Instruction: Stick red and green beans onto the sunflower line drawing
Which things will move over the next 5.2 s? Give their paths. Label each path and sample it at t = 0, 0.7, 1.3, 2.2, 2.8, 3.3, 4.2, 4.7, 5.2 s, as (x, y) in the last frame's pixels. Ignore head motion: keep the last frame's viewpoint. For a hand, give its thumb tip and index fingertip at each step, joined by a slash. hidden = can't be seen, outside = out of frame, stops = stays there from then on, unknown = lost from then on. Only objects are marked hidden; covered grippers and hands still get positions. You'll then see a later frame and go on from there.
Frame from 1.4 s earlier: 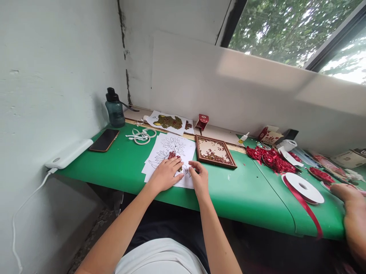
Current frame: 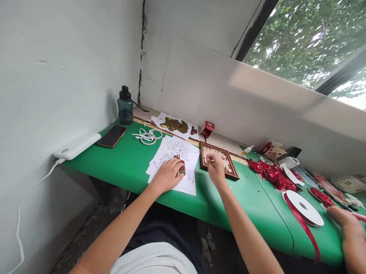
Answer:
small red bean: (210, 161) (186, 172) (185, 172) (186, 172) (185, 174) hidden hidden hidden hidden
left hand: (182, 173)/(184, 165) (180, 174)/(186, 170) (180, 173)/(185, 170) (180, 173)/(185, 170) (180, 173)/(185, 170) (184, 178)/(189, 175) (183, 175)/(185, 175) (187, 178)/(186, 166) (186, 177)/(184, 167)
right hand: (208, 158)/(206, 159) (189, 172)/(186, 174) (186, 172)/(184, 175) (188, 173)/(185, 174) (188, 174)/(185, 176) (203, 170)/(200, 170) (202, 171)/(199, 170) stops

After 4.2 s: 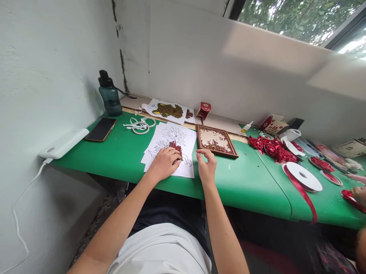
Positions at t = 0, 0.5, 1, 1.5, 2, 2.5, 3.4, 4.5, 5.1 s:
left hand: (180, 160)/(182, 160) (185, 162)/(183, 151) (183, 162)/(181, 152) (182, 161)/(181, 151) (182, 161)/(180, 147) (183, 157)/(176, 146) unknown

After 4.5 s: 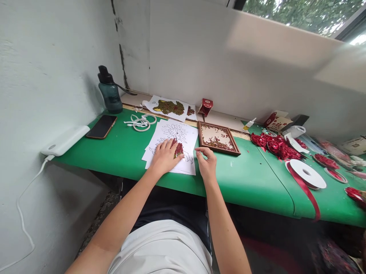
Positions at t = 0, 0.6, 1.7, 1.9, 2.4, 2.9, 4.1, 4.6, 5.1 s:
right hand: (198, 151)/(195, 151) (199, 151)/(195, 151) (199, 151)/(195, 151) (199, 151)/(195, 151) (199, 151)/(195, 151) (199, 151)/(195, 151) (202, 147)/(205, 136) (211, 143)/(211, 142) (220, 140)/(218, 139)

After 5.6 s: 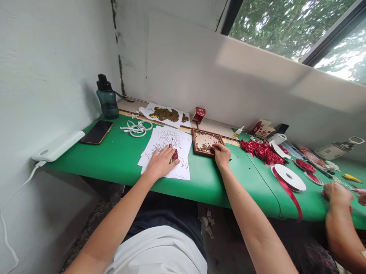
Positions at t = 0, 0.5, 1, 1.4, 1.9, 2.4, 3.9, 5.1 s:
right hand: (213, 145)/(212, 144) (218, 148)/(212, 141) (218, 146)/(217, 136) (216, 143)/(216, 137) (214, 143)/(212, 137) (211, 149)/(206, 147) stops

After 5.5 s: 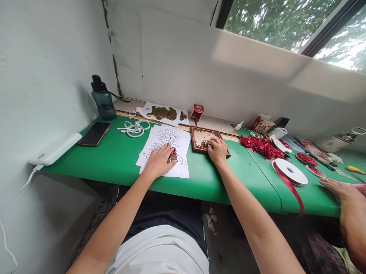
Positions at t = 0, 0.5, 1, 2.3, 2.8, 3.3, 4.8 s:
right hand: (210, 145)/(207, 142) (210, 145)/(205, 145) (210, 145)/(206, 143) (183, 153)/(182, 154) (208, 135)/(207, 135) unknown

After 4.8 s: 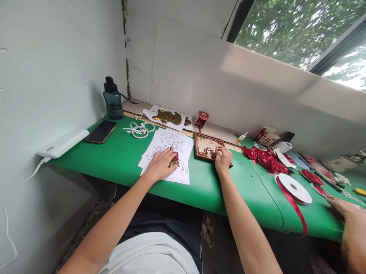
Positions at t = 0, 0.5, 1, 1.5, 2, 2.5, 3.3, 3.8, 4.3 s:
small red bean: hidden hidden (217, 151) (206, 153) (187, 158) (187, 161) (180, 164) (177, 164) (180, 166)
right hand: (217, 151)/(215, 151) (217, 150)/(215, 151) (217, 150)/(214, 150) (206, 150)/(206, 152) (189, 157)/(185, 158) (188, 159)/(190, 161) (182, 164)/(180, 165) (180, 165)/(175, 166) (182, 167)/(179, 169)

